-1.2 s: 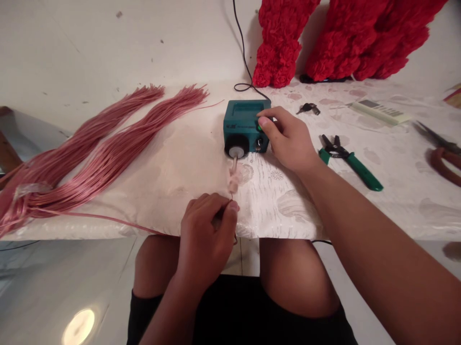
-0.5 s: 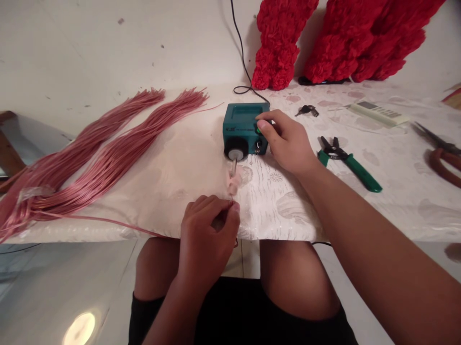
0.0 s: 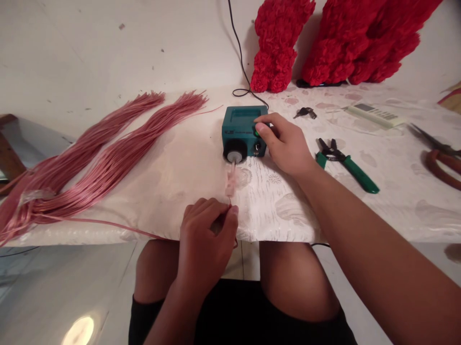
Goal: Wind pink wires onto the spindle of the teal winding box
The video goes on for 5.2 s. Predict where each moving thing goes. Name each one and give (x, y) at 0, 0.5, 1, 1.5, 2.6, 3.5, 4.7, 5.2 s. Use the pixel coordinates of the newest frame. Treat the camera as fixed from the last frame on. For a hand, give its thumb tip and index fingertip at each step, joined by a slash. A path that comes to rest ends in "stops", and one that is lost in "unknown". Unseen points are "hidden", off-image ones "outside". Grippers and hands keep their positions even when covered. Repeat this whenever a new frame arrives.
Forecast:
left hand: (231, 210)/(233, 224) (232, 208)/(234, 224) (233, 208)/(235, 224) (233, 208)/(236, 221) (222, 209)/(228, 210) (222, 210)/(227, 217) stops

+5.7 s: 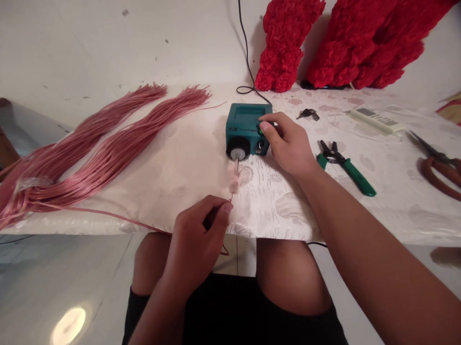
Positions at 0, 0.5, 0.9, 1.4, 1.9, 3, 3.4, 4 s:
single pink wire: (148, 226) (125, 216) (97, 213) outside (82, 269) (27, 243) (20, 292) (28, 259)
left hand: (227, 207)/(230, 213) (196, 203)/(205, 212) (85, 237)/(133, 242) outside unknown
right hand: (263, 123)/(258, 123) (261, 125)/(258, 124) (261, 124)/(256, 125) (260, 127)/(256, 127) (260, 129)/(257, 128) (260, 136)/(261, 129) (260, 138)/(261, 131) (264, 139)/(265, 130)

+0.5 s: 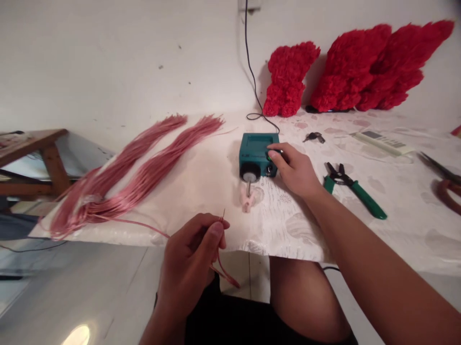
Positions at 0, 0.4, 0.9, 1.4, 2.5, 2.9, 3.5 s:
single pink wire: (155, 229) (139, 225) outside (121, 273) (75, 249) (70, 291) (78, 262)
left hand: (218, 220)/(225, 228) (165, 242)/(184, 247) outside/(19, 230) unknown
right hand: (270, 153)/(267, 151) (269, 153)/(265, 152) (268, 155)/(265, 153) (269, 156)/(266, 154) (269, 162)/(269, 154) (269, 163)/(270, 155) (273, 163)/(273, 153)

